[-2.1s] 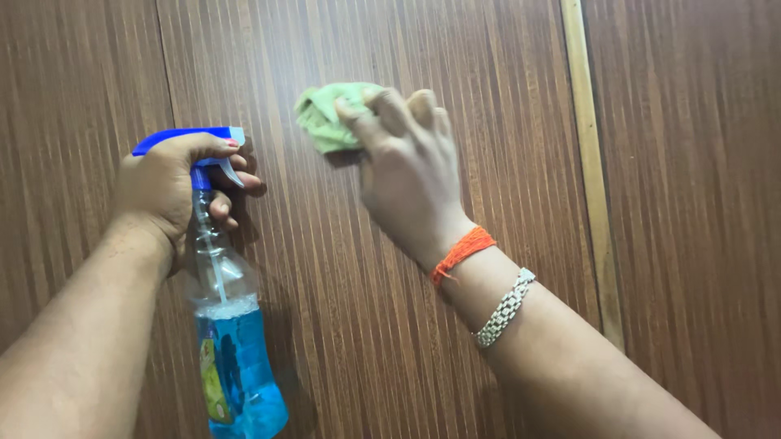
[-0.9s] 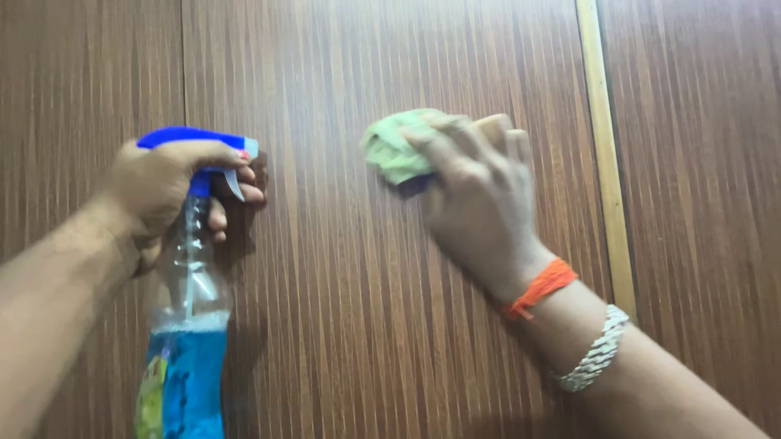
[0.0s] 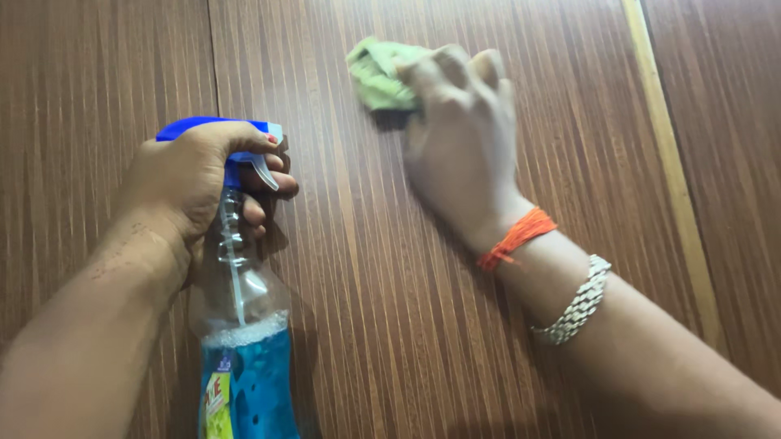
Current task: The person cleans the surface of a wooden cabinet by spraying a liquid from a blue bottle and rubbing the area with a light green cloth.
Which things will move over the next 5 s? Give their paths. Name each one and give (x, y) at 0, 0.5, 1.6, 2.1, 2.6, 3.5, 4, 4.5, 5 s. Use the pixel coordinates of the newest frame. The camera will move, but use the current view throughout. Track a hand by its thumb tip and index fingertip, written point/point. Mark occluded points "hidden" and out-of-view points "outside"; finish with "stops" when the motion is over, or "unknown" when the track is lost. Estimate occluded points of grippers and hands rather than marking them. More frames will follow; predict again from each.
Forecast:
spray bottle of blue liquid: (240, 287) (229, 280) (234, 278) (232, 293) (236, 294) (219, 294) (185, 280) (170, 284) (189, 283)
light green cloth: (384, 74) (496, 119) (539, 106) (328, 197) (466, 60) (514, 64) (543, 143) (548, 134) (559, 114)
left hand: (260, 141)/(267, 149) (246, 134)/(257, 142) (255, 130)/(259, 137) (268, 139)/(271, 147) (262, 141)/(266, 148) (249, 149)/(252, 163) (225, 145)/(234, 163) (193, 145)/(207, 161) (219, 138)/(227, 150)
right hand: (426, 106)/(414, 71) (515, 131)/(511, 109) (548, 126)/(538, 111) (356, 223)/(347, 179) (473, 71)/(475, 60) (508, 84)/(505, 69) (554, 167)/(550, 146) (554, 154)/(562, 138) (568, 132)/(571, 117)

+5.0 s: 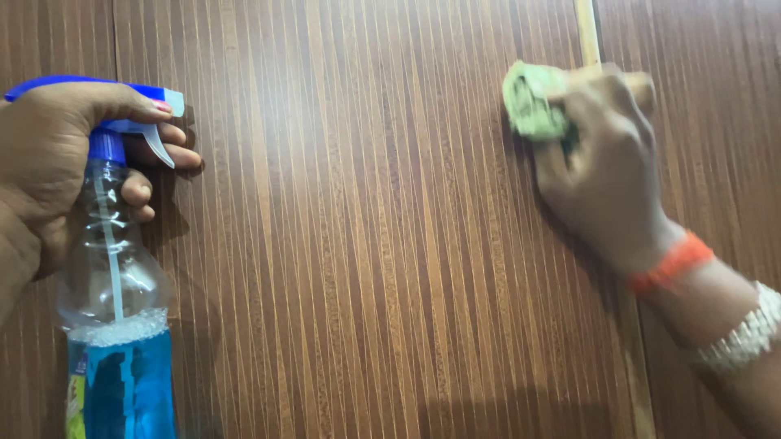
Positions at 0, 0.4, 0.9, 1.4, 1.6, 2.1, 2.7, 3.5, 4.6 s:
spray bottle of blue liquid: (113, 271) (163, 291) (172, 287) (167, 370) (172, 370) (139, 373) (222, 367) (219, 366) (186, 404)
light green cloth: (536, 101) (355, 103) (397, 216) (434, 123) (328, 225) (512, 152) (393, 265) (397, 239) (471, 229)
left hand: (150, 108)/(166, 124) (201, 127)/(209, 133) (201, 125)/(211, 129) (198, 216)/(210, 225) (205, 212)/(219, 225) (177, 220)/(200, 235) (262, 209)/(273, 222) (259, 193)/(268, 213) (221, 208)/(243, 219)
right hand: (544, 122)/(549, 105) (385, 135)/(383, 103) (409, 239)/(412, 213) (438, 153)/(443, 126) (350, 265)/(345, 230) (513, 177)/(518, 159) (404, 301)/(397, 259) (404, 270)/(388, 226) (482, 248)/(483, 232)

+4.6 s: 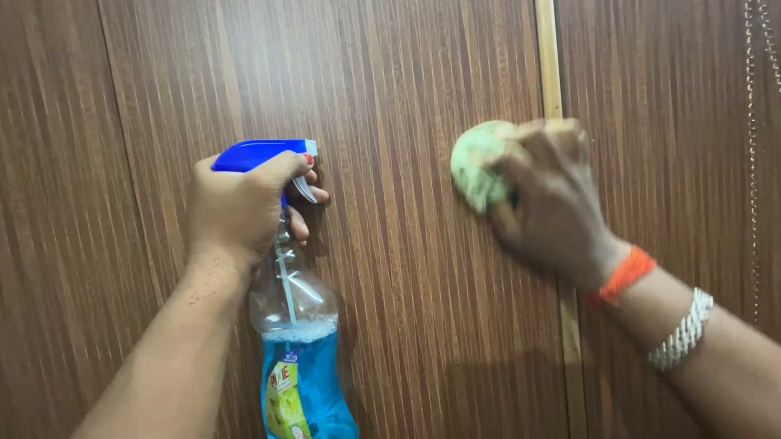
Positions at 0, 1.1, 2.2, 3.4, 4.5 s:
light green cloth: (483, 165) (516, 96) (464, 74) (429, 191) (497, 58)
right hand: (491, 180)/(493, 167) (526, 126)/(521, 99) (477, 97)/(475, 74) (435, 204)/(439, 187) (505, 81)/(508, 73)

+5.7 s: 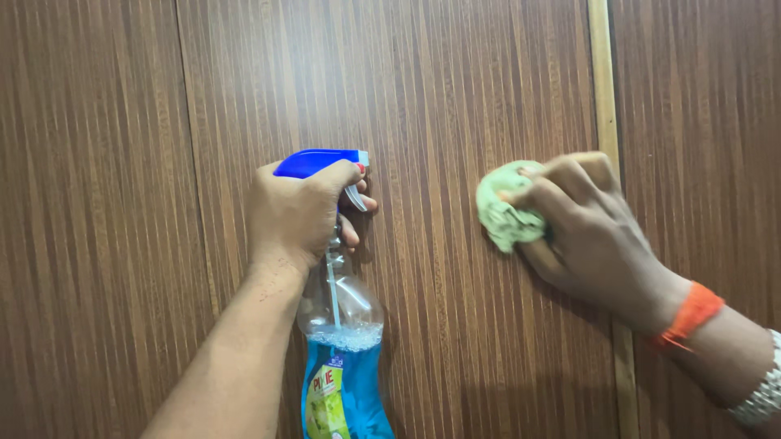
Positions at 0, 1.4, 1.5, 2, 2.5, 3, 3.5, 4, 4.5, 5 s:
spray bottle of blue liquid: (339, 301) (333, 300) (333, 299) (337, 299) (339, 292) (333, 293) (336, 293) (361, 266) stops
light green cloth: (511, 205) (569, 91) (571, 107) (586, 233) (572, 91) (583, 213) (580, 137) (519, 129) (544, 113) (545, 155)
left hand: (348, 166)/(359, 177) (347, 164)/(356, 175) (346, 166)/(356, 177) (356, 167)/(364, 170) (351, 156)/(359, 170) (348, 153)/(357, 165) (354, 156)/(359, 172) (369, 126)/(376, 146) (363, 121)/(370, 148) (374, 120)/(381, 140)
right hand: (517, 218)/(524, 203) (575, 108)/(588, 100) (575, 124)/(590, 118) (586, 253)/(584, 224) (580, 111)/(586, 97) (583, 233)/(584, 208) (584, 153)/(592, 139) (521, 144)/(532, 132) (549, 127)/(554, 107) (554, 175)/(555, 154)

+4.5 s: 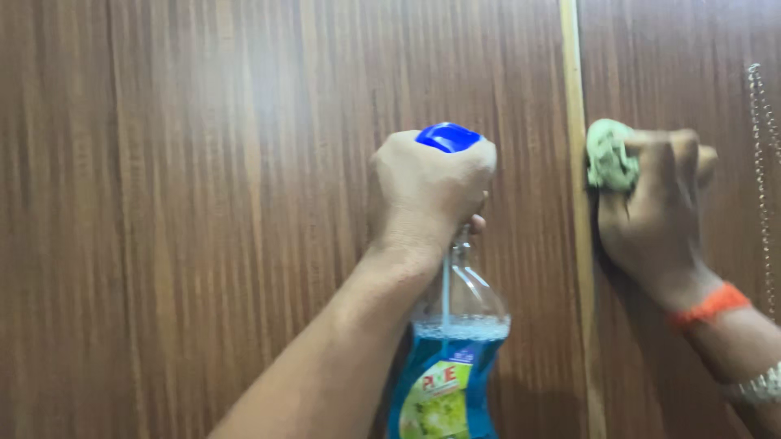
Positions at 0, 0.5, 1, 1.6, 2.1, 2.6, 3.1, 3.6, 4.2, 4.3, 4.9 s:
spray bottle of blue liquid: (459, 293) (456, 296) (458, 298) (457, 295) (464, 294) (461, 289) (460, 287) (452, 294) (422, 280) (423, 280) (426, 295)
light green cloth: (611, 155) (621, 193) (643, 157) (642, 204) (636, 141) (616, 180) (664, 136) (623, 223) (636, 135) (641, 166) (663, 97)
left hand: (476, 141)/(475, 169) (483, 141)/(481, 163) (484, 146)/(479, 167) (477, 156)/(467, 173) (480, 155)/(472, 176) (477, 156)/(465, 171) (474, 151)/(460, 169) (472, 155)/(463, 170) (455, 142)/(451, 153) (453, 143)/(450, 152) (447, 135)/(446, 151)
right hand: (614, 168)/(624, 150) (626, 213)/(635, 193) (657, 173)/(666, 148) (637, 219)/(656, 203) (635, 158)/(653, 141) (629, 207)/(633, 185) (674, 153)/(677, 139) (645, 235)/(635, 205) (650, 160)/(651, 123) (649, 190)/(650, 148) (682, 119)/(671, 94)

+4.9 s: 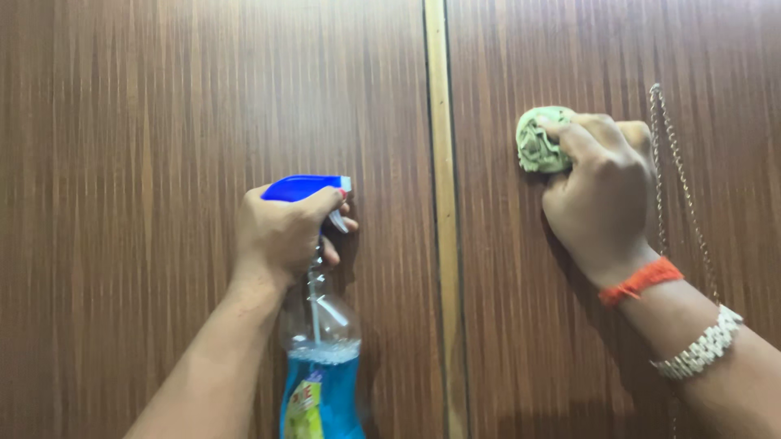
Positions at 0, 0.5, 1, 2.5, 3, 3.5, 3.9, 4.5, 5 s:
spray bottle of blue liquid: (321, 320) (322, 336) (330, 330) (328, 340) (322, 345) (331, 350) (325, 348) stops
light green cloth: (544, 139) (529, 244) (520, 101) (421, 180) (449, 319) (515, 143) (491, 250) (501, 158) (402, 329)
left hand: (337, 185)/(344, 197) (345, 199)/(351, 213) (342, 198)/(350, 208) (345, 194)/(350, 209) (343, 210)/(350, 223) (348, 215)/(354, 228) (344, 216)/(351, 227) (341, 215)/(347, 225) (338, 212)/(347, 225)
right hand: (565, 158)/(548, 136) (547, 260)/(530, 228) (541, 125)/(532, 108) (442, 205)/(423, 167) (467, 339)/(441, 302) (532, 169)/(518, 143) (511, 267)/(491, 235) (514, 181)/(509, 157) (421, 351)/(394, 310)

